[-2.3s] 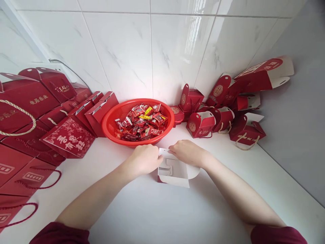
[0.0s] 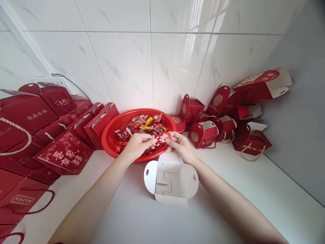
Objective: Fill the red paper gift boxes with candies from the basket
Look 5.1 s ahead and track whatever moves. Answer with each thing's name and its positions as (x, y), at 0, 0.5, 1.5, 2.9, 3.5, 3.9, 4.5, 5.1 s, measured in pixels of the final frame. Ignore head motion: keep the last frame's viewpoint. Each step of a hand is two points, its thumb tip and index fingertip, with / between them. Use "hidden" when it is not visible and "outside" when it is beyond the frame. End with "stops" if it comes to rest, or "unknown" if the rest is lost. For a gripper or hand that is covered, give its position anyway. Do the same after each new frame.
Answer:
red paper gift box with white interior: (171, 182) (171, 182) (171, 182) (171, 182) (171, 182) (171, 182) (171, 182) (169, 194)
red candy packet with cartoon couple: (161, 138) (163, 142) (165, 144) (165, 154) (170, 150) (171, 149) (173, 147) (185, 140)
left hand: (158, 140)/(157, 145) (160, 143)/(158, 147) (160, 142)/(158, 147) (165, 143)/(164, 146) (170, 154)/(168, 156) (170, 153)/(168, 156) (169, 158)/(161, 166) (157, 223)/(181, 171)
right hand: (166, 140)/(166, 140) (170, 141)/(169, 142) (165, 153)/(162, 138) (171, 160)/(171, 166) (174, 156)/(175, 162) (175, 155)/(176, 161) (174, 155)/(172, 155) (188, 145)/(185, 143)

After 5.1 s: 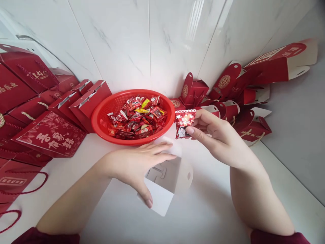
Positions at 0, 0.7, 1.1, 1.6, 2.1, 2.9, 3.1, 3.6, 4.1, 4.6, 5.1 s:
red paper gift box with white interior: (164, 178) (171, 176) (171, 176) (172, 175) (174, 174) (172, 167) stops
red candy packet with cartoon couple: (185, 123) (169, 166) (167, 172) (168, 175) (169, 177) stops
left hand: (151, 206)/(177, 156) (170, 194)/(178, 153) (170, 194)/(180, 150) (171, 193)/(180, 151) (172, 170)/(170, 150) (140, 132)/(146, 131) (141, 131)/(146, 128) (140, 137)/(147, 126) (142, 137)/(145, 135) (145, 135)/(146, 127) (138, 119)/(138, 120)
right hand: (188, 129)/(185, 126) (177, 165)/(174, 170) (171, 168)/(166, 165) (168, 179)/(166, 182) (175, 154)/(169, 160) (172, 127)/(162, 128) (172, 128)/(162, 129) (170, 130)/(162, 129) stops

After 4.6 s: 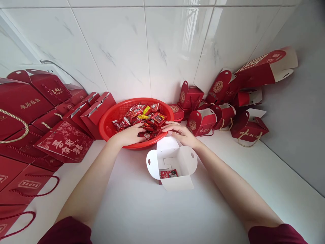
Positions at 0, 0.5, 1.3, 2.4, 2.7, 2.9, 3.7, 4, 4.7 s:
red paper gift box with white interior: (172, 166) (172, 166) (172, 166) (174, 170) (174, 173) (173, 173) (173, 169) stops
red and white candy packet with gold edge: hidden (141, 124) (166, 133) (180, 132) (167, 166) (165, 167) (166, 164) stops
left hand: (147, 138)/(148, 131) (140, 124)/(141, 125) (165, 134)/(163, 126) (167, 186)/(176, 148) (167, 188)/(174, 147) (168, 188)/(174, 147) (158, 152)/(164, 142) (135, 125)/(139, 125) (131, 132)/(134, 125)
right hand: (169, 133)/(163, 131) (169, 133)/(163, 132) (168, 140)/(168, 136) (190, 136)/(185, 133) (176, 162)/(171, 164) (172, 160)/(165, 157) (167, 157)/(167, 163) (173, 130)/(164, 127) (173, 130)/(164, 127)

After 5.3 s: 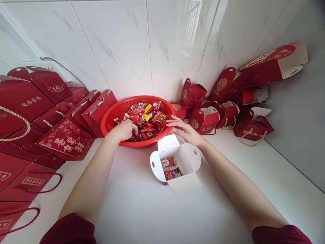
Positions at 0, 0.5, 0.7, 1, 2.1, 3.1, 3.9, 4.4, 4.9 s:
small red wrapped candy: hidden hidden hidden hidden hidden (169, 127) (178, 145) (181, 163) (181, 163)
left hand: (128, 134)/(137, 134) (131, 136)/(139, 137) (129, 136)/(139, 124) (131, 134)/(139, 127) (128, 142)/(133, 139) (166, 131)/(162, 126) (168, 169)/(171, 156) (162, 160)/(166, 160) (160, 165)/(165, 162)
right hand: (174, 130)/(166, 126) (173, 131)/(166, 127) (173, 132)/(166, 127) (173, 132)/(166, 126) (173, 132)/(166, 127) (174, 132)/(167, 125) (181, 139)/(176, 141) (183, 151)/(177, 157) outside

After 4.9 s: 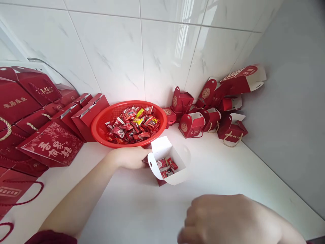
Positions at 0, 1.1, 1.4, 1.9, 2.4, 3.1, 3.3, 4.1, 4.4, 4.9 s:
red paper gift box with white interior: (167, 165) (178, 166) (179, 166) (181, 167) (177, 165) (176, 167) (174, 172) (160, 179) (136, 185) (117, 206)
left hand: (152, 166)/(156, 164) (177, 165)/(170, 168) (181, 166)/(178, 145) (184, 173)/(178, 142) (175, 158)/(182, 148) (182, 164)/(183, 149) (185, 191)/(182, 152) (165, 202)/(175, 167) (136, 209)/(142, 169) (102, 229)/(100, 174)
right hand: outside (190, 174)/(188, 172) (193, 167)/(196, 150) (193, 169)/(189, 155) (190, 170)/(184, 157) (189, 175)/(182, 163) (191, 180)/(183, 171) (182, 197)/(171, 188) (160, 197)/(145, 190) (139, 204)/(124, 186)

